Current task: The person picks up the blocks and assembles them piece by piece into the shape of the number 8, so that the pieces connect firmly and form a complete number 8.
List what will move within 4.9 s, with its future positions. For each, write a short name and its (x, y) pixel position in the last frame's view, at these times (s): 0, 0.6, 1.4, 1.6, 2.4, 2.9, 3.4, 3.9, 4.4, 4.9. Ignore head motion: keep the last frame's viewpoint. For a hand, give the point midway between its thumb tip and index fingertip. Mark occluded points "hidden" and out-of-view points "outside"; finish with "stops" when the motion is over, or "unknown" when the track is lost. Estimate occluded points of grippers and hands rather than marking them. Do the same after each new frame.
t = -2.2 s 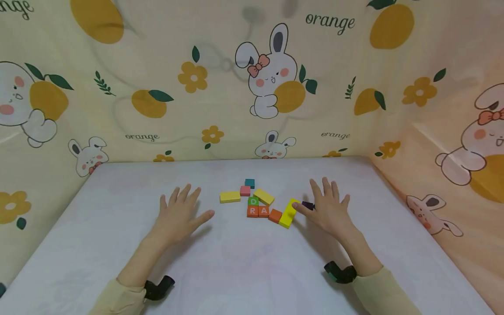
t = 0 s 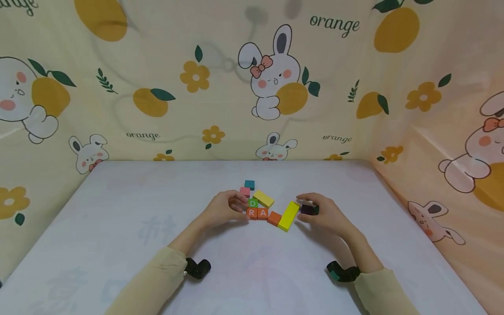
orange block with letter R: (252, 214) (252, 214) (217, 217) (217, 226) stops
left hand: (253, 210) (255, 212) (221, 217) (220, 224) stops

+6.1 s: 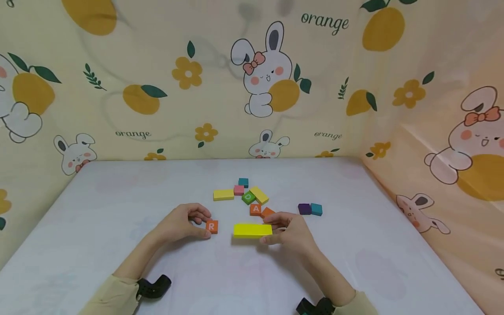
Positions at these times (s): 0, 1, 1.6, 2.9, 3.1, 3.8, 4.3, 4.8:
long bright yellow block: (253, 230) (237, 235) stops
left hand: (215, 225) (217, 224) (217, 224) (215, 221) (215, 209) (254, 202) (259, 204) (259, 206)
right hand: (267, 229) (251, 234) stops

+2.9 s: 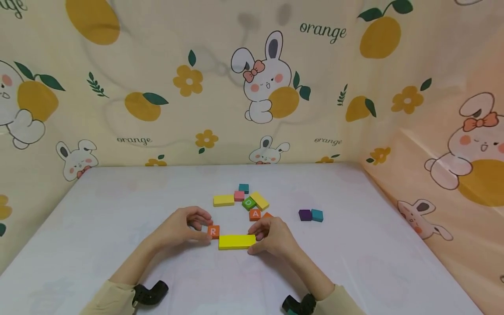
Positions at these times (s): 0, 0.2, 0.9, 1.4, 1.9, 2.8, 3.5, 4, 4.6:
orange block with letter A: (255, 214) (255, 214) (255, 214) (254, 214) (254, 215) (251, 214) (212, 213) (210, 236) (208, 253)
left hand: (216, 227) (215, 215) (255, 207) (259, 209) (259, 211) (255, 212) (215, 213) (213, 235) (211, 250)

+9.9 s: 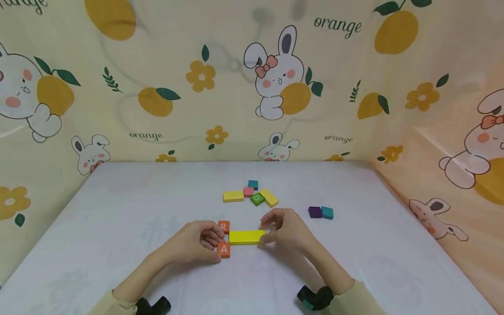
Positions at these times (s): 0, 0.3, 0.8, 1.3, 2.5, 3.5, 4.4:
plain orange block: (275, 213) (275, 213) (275, 213) (275, 213) (277, 216) (277, 216) (268, 224)
right hand: (266, 229) (282, 221) (291, 220) (288, 207) (283, 214) (283, 216) (274, 222)

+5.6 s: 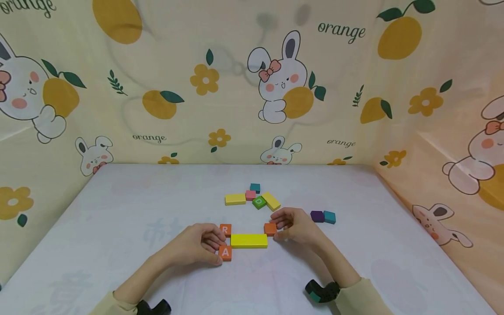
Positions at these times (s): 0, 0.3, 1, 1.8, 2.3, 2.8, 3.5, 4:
right hand: (276, 227) (276, 227) (277, 225) (287, 213) (326, 214) (341, 215) stops

